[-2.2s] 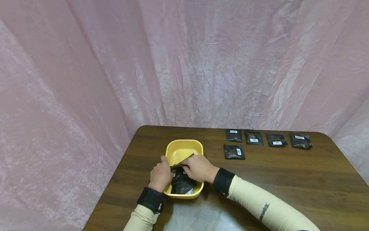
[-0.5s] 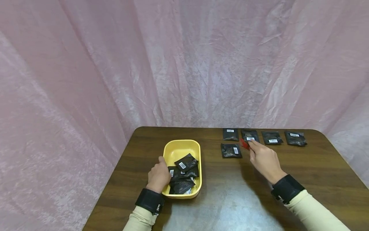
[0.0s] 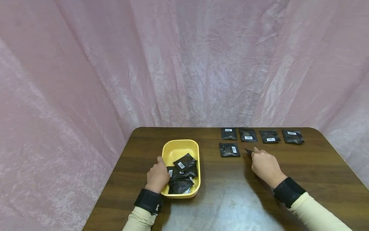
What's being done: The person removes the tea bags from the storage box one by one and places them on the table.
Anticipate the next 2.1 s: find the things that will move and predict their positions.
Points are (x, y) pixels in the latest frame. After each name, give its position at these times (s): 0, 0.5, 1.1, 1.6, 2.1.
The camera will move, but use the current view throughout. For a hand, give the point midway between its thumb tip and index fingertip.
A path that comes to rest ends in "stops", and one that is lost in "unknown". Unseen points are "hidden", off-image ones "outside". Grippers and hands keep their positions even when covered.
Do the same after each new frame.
right hand: (252, 156) (243, 157) (242, 154) (241, 153) (221, 150)

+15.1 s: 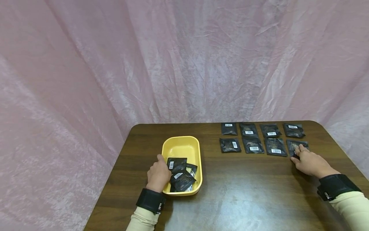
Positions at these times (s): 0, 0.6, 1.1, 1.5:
right hand: (292, 154) (293, 153) (289, 150) (262, 141)

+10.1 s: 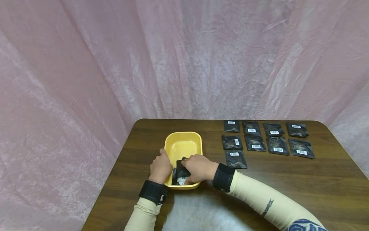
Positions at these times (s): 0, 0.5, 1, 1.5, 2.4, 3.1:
black tea bag sachet: (183, 169) (182, 168) (182, 165) (181, 164) (182, 162) (185, 155)
right hand: (182, 174) (182, 174) (183, 170) (185, 168) (185, 166) (188, 156)

